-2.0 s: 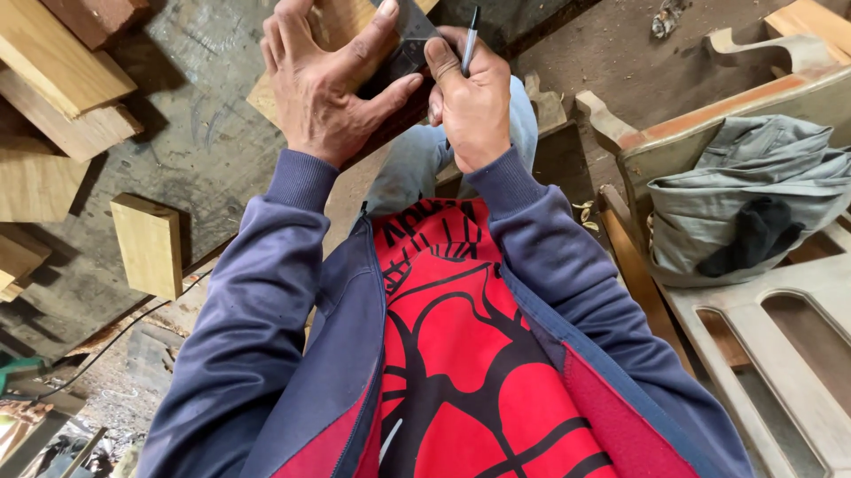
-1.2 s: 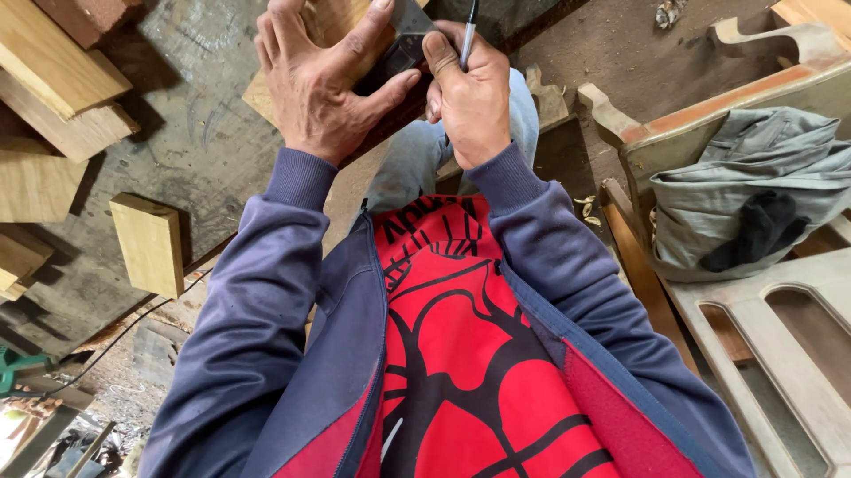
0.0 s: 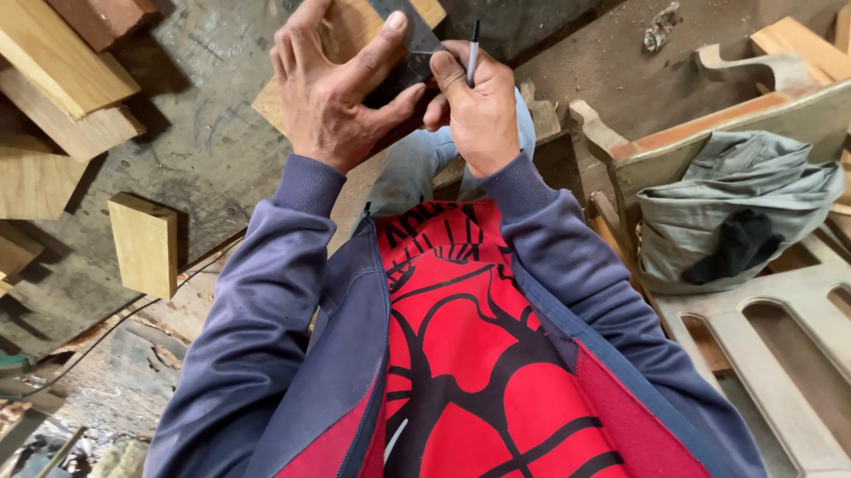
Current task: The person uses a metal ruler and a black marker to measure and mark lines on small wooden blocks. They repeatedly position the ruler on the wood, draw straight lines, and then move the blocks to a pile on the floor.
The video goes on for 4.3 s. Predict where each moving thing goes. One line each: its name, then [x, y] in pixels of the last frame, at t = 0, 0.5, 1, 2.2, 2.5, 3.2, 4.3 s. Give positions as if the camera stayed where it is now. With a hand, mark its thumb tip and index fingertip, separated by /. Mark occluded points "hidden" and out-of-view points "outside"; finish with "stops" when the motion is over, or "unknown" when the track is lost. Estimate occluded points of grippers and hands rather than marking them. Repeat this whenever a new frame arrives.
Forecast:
metal try square with black handle: [414, 48] [387, 6] outside outside outside outside outside
pen with black tip: [472, 54] [484, 101] outside [447, 28] [479, 30] outside [421, 22]
light wooden block with angled end: [348, 56] [330, 44] [317, 57] [313, 52] [315, 53] [292, 13] outside
left hand: [421, 73]/[400, 22] [409, 79]/[387, 15] [398, 64]/[375, 4] [395, 57]/[374, 7] [396, 64]/[376, 10] [340, 80]/[277, 72] outside
right hand: [434, 54]/[427, 61] [492, 31]/[459, 49] outside [418, 15]/[410, 14] [427, 13]/[453, 31] outside [394, 41]/[396, 50]

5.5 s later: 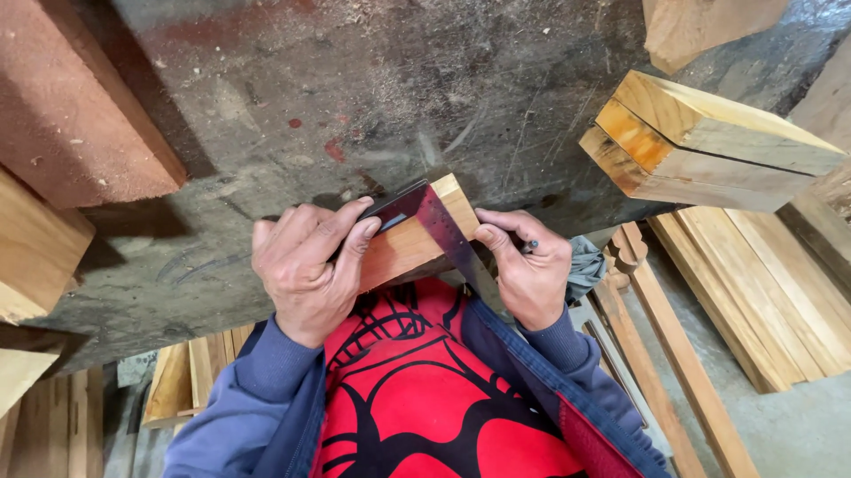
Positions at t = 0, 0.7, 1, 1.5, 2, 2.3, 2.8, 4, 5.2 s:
metal try square with black handle: [436, 219] [425, 232] [426, 233] [435, 228] [437, 230] [435, 236] [435, 227] [559, 205] [559, 205]
pen with black tip: [524, 246] [519, 262] [479, 275] [517, 304] [523, 319] [502, 279] [494, 288] outside [812, 251]
light wooden block with angled end: [396, 243] [377, 261] [379, 268] [391, 262] [393, 261] [389, 270] [389, 290] outside hidden
left hand: [369, 217]/[368, 204] [365, 229]/[354, 216] [367, 233]/[357, 218] [375, 220]/[361, 214] [376, 218]/[362, 211] [370, 225]/[360, 218] [379, 251]/[364, 237] outside unknown
right hand: [478, 225]/[480, 214] [489, 243]/[501, 230] [454, 259]/[455, 253] [487, 282]/[494, 282] [489, 297]/[487, 297] [493, 278]/[480, 262] [470, 282]/[463, 294] outside [740, 269]/outside

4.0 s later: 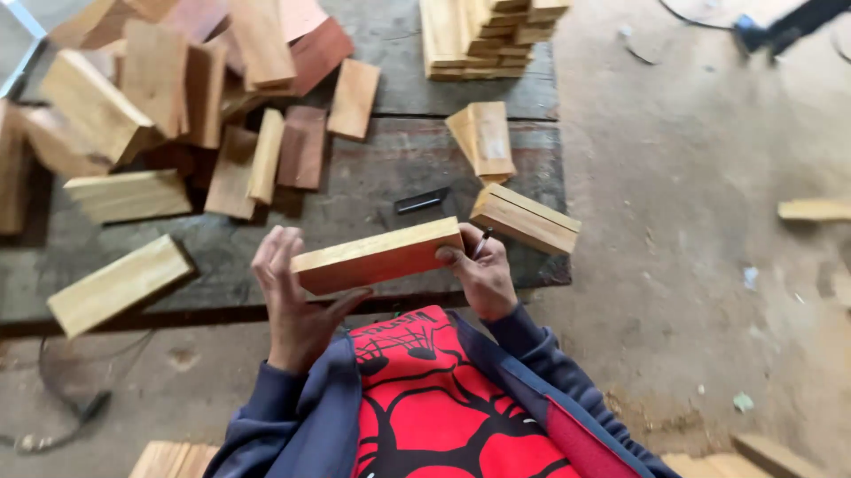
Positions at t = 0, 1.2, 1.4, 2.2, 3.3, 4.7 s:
metal try square with black handle: [439, 203] [439, 203] [439, 203] [439, 203] [463, 220] [458, 188]
pen with black tip: [480, 244] [553, 212] [552, 219] [622, 240] hidden [506, 283]
light wooden block with angled end: [379, 256] [417, 38] [431, 16] hidden hidden hidden
pale wooden block with rough end: hidden hidden hidden hidden [363, 257] [363, 229]
left hand: [368, 289]/[301, 238] [410, 58]/[400, 36] [423, 40]/[407, 13] [510, 219]/[508, 175] [352, 273]/[350, 262] [326, 252]/[324, 244]
right hand: [429, 246]/[434, 239] [531, 222]/[555, 188] [532, 224]/[552, 196] [593, 222]/[620, 219] [492, 302]/[512, 295] [479, 291]/[475, 293]

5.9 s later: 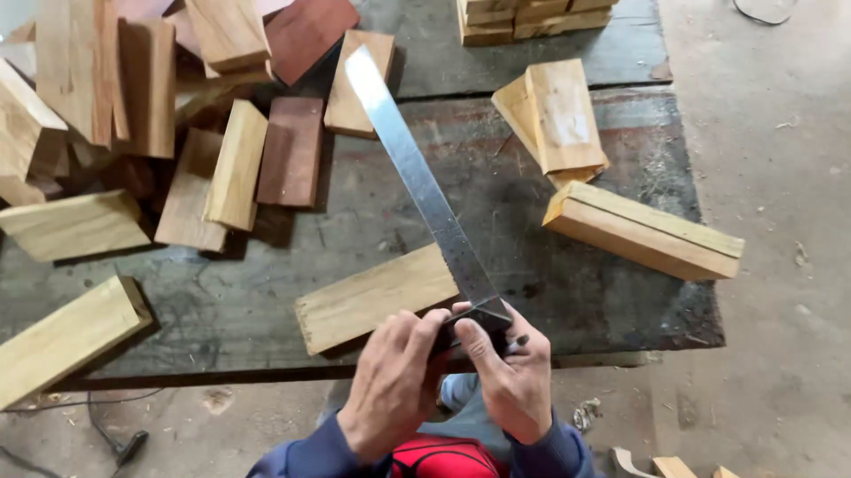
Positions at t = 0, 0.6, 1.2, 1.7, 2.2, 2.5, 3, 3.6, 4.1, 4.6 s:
metal try square with black handle: [445, 232] [579, 392] [442, 337] [439, 342] [440, 339] [440, 339] [440, 337] [441, 338] [433, 323] [424, 317]
pen with black tip: [516, 343] [619, 471] [479, 387] [478, 393] [479, 391] [478, 390] [479, 391] [479, 391] [564, 391] [474, 346]
pale wooden block with rough end: [378, 297] [402, 331] [395, 341] [386, 338] [387, 335] [386, 334] [387, 333] [386, 332] [385, 335] [381, 338]
left hand: [444, 355]/[443, 314] [412, 368]/[411, 309] [427, 400]/[436, 343] [431, 392]/[441, 353] [431, 390]/[441, 350] [430, 388]/[441, 348] [429, 388]/[442, 348] [430, 388]/[442, 347] [430, 386]/[439, 353] [424, 384]/[439, 350]
right hand: [463, 324]/[457, 312] [584, 438]/[598, 432] [439, 380]/[444, 385] [446, 379]/[442, 388] [446, 379]/[441, 380] [447, 378]/[442, 383] [446, 377]/[444, 384] [445, 378]/[440, 380] [536, 366]/[530, 374] [459, 338]/[452, 326]

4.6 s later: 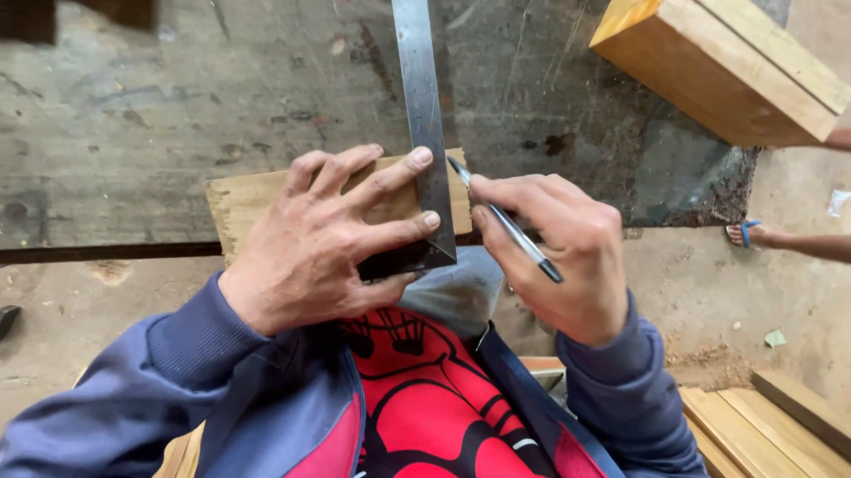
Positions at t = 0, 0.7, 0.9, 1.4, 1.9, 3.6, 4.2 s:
metal try square with black handle: [428, 173] [432, 183] [438, 182] [697, 388] [651, 376] hidden [428, 91]
pen with black tip: [505, 222] [483, 256] [478, 264] [716, 447] [627, 430] hidden [490, 195]
pale wooden block with rough end: [343, 206] [344, 202] [353, 197] [362, 231] [355, 211] [328, 250] [390, 33]
left hand: [411, 272]/[436, 226] [419, 276]/[434, 230] [419, 272]/[442, 229] [353, 193]/[384, 145] [381, 177]/[436, 256] [475, 466]/[504, 365] [365, 25]/[369, 18]
right hand: [481, 210]/[471, 190] [507, 267]/[484, 279] [440, 254]/[448, 288] [693, 401]/[693, 431] [675, 417]/[655, 442] [641, 436]/[624, 405] [465, 191]/[464, 197]

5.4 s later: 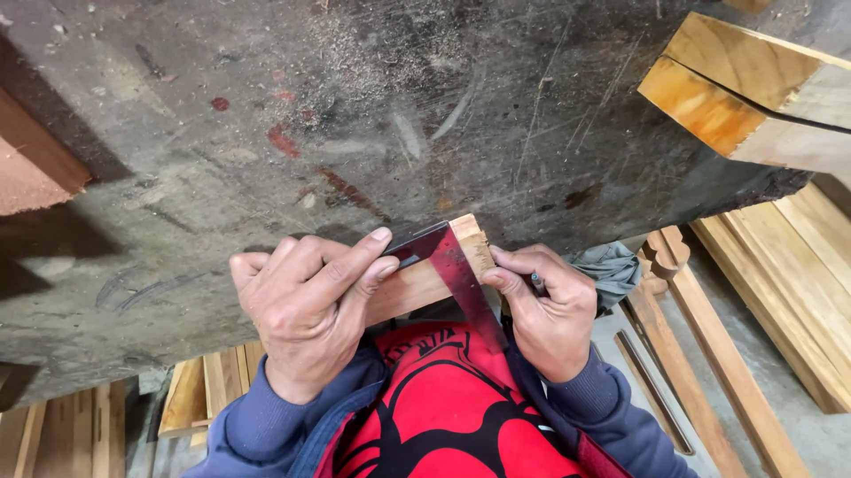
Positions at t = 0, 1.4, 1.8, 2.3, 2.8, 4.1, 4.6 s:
metal try square with black handle: [452, 266] [450, 279] [452, 282] [449, 282] [451, 284] [646, 467] [746, 356]
pen with black tip: [537, 281] [514, 317] [511, 341] [575, 399] [515, 346] hidden hidden
pale wooden block with rough end: [406, 283] [394, 323] [406, 334] [409, 335] [401, 343] [395, 408] [352, 402]
left hand: [385, 250]/[387, 233] [392, 255]/[385, 245] [395, 258]/[387, 247] [392, 259]/[385, 250] [394, 259]/[384, 251] [534, 442]/[548, 425] [401, 346]/[398, 295]
right hand: [491, 268]/[494, 255] [502, 313]/[506, 301] [499, 336]/[499, 325] [623, 427]/[570, 333] [505, 345]/[510, 339] outside/[572, 471] [625, 422]/[660, 402]

